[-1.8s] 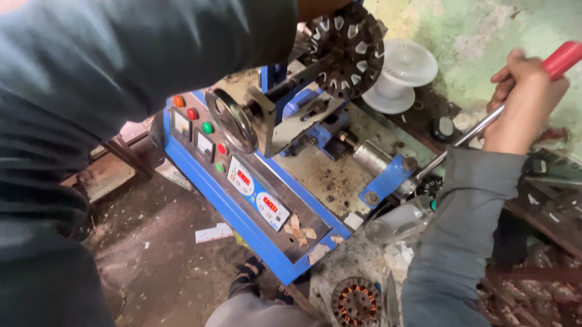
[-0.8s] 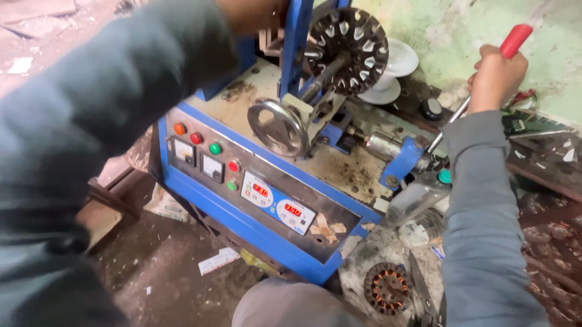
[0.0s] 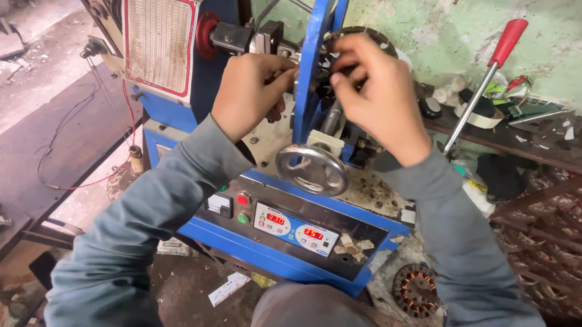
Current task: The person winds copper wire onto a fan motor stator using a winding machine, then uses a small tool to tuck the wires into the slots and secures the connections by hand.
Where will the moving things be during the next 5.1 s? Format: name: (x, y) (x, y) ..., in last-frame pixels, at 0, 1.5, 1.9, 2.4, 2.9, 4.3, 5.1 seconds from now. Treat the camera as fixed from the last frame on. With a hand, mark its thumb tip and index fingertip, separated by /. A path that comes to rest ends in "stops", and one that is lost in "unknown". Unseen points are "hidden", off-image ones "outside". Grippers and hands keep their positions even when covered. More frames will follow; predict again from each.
thin copper wire: (298, 67) (292, 80) (305, 67) (364, 82) (312, 87) (343, 119) hidden
left hand: (294, 74)/(298, 76) (273, 82)/(282, 78) (272, 69)/(283, 55) (284, 86)/(283, 87) (300, 90)/(306, 89) (260, 125)/(254, 113) (230, 224)/(222, 216)
right hand: (340, 80)/(340, 52) (307, 82)/(300, 43) (349, 74)/(356, 36) (399, 57)/(407, 35) (323, 84)/(315, 54) (353, 120)/(350, 118) (418, 70)/(404, 89)

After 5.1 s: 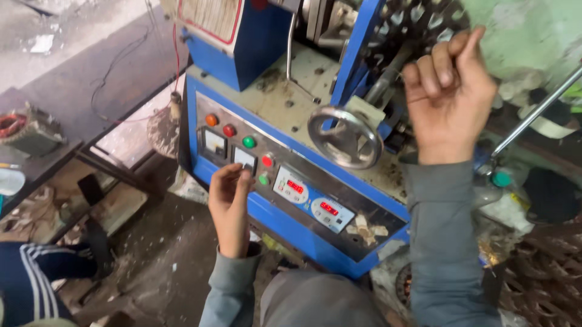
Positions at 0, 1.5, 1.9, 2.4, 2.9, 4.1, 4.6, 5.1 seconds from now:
left hand: (245, 179)/(239, 171) (394, 97)/(407, 91) (365, 88)/(370, 62) (369, 95)/(370, 67) (370, 83)/(384, 74) (408, 87)/(420, 86) (380, 86)/(388, 71) (395, 95)/(406, 79)
right hand: (476, 37)/(454, 58) (452, 167)/(436, 171) (425, 69)/(429, 44) (414, 48)/(428, 28) (458, 124)/(472, 101) (526, 118)/(547, 98) (413, 59)/(404, 36) (549, 98)/(559, 72)

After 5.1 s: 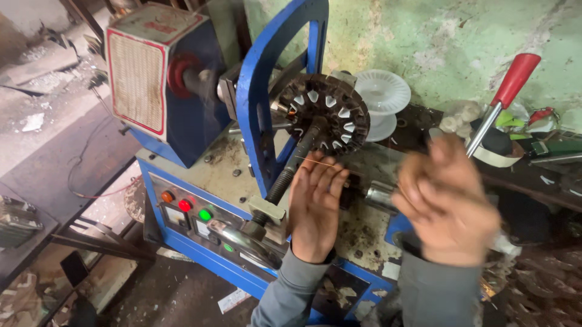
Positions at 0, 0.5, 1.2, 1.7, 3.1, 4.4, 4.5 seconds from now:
left hand: (299, 173)/(313, 153) (283, 162)/(289, 156) (279, 162)/(292, 140) (283, 163)/(290, 161) (271, 156)/(285, 151) (355, 261)/(351, 276) outside
right hand: (411, 185)/(416, 159) (340, 158)/(345, 137) (358, 149)/(354, 123) (342, 171)/(345, 151) (293, 154)/(290, 119) (455, 318)/(458, 315) outside

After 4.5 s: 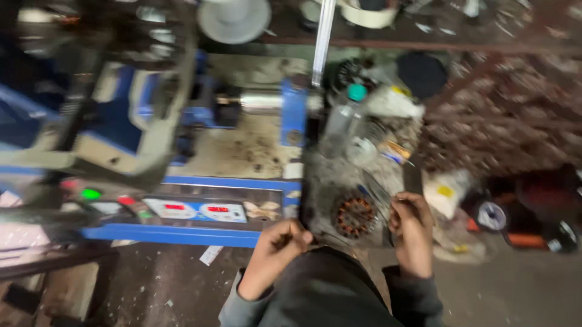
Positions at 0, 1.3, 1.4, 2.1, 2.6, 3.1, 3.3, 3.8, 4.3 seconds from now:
copper-wound stator: (356, 217) (348, 226) (341, 222) (342, 210) (342, 205) (343, 204) (343, 205) (344, 205) hidden
small blue screwdriver: hidden hidden hidden (366, 181) (342, 202) (351, 197) (352, 190) (354, 192) hidden
left hand: (304, 232)/(297, 238) (348, 237)/(336, 220) (345, 228)/(332, 215) (342, 214)/(330, 202) (347, 206)/(333, 198) (345, 204)/(334, 198) (345, 204)/(333, 199) (345, 205)/(334, 199) (338, 207)/(328, 199)
right hand: (393, 203)/(396, 199) (341, 198)/(335, 200) (337, 193)/(332, 194) (362, 181)/(366, 172) (341, 187)/(344, 174) (345, 185)/(349, 166) (353, 177)/(355, 158) (354, 176)/(348, 161) (327, 222)/(312, 212)

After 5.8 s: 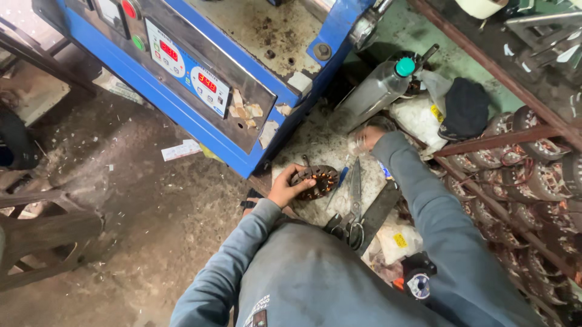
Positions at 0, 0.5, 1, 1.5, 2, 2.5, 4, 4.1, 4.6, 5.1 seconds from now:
red-handled metal lever: hidden hidden hidden hidden outside outside (382, 12) outside outside outside
white insulation paper pieces: (360, 139) (375, 138) (340, 148) (325, 158) stops
left hand: (313, 184)/(308, 174) (314, 185)/(309, 174) (311, 185)/(308, 174) (305, 192)/(303, 175) (227, 152)/(224, 143) outside outside outside outside outside
right hand: (352, 152)/(351, 140) (376, 142)/(377, 136) (337, 151)/(338, 144) (346, 160)/(341, 150) (344, 164)/(348, 152) outside outside outside outside outside

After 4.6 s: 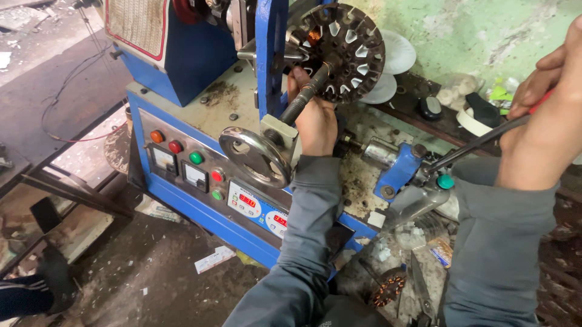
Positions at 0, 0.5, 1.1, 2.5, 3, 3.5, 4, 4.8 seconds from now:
red-handled metal lever: (507, 127) (509, 125) (494, 83) hidden hidden (438, 139) hidden hidden
copper-wound stator: (388, 289) (388, 289) (388, 289) (388, 289) (388, 289) (388, 289) (388, 289) (387, 274)
stator with white slot liners: (336, 55) (340, 55) (339, 51) (348, 71) hidden hidden hidden hidden
left hand: (298, 75)/(305, 71) (303, 73)/(310, 69) (308, 80)/(311, 67) (233, 216)/(228, 212) (237, 198)/(237, 201) (260, 251)/(255, 247) (377, 297)/(368, 286) (388, 287)/(376, 269)
right hand: (579, 45)/(546, 79) (575, 54)/(545, 79) (540, 13)/(535, 27) unknown

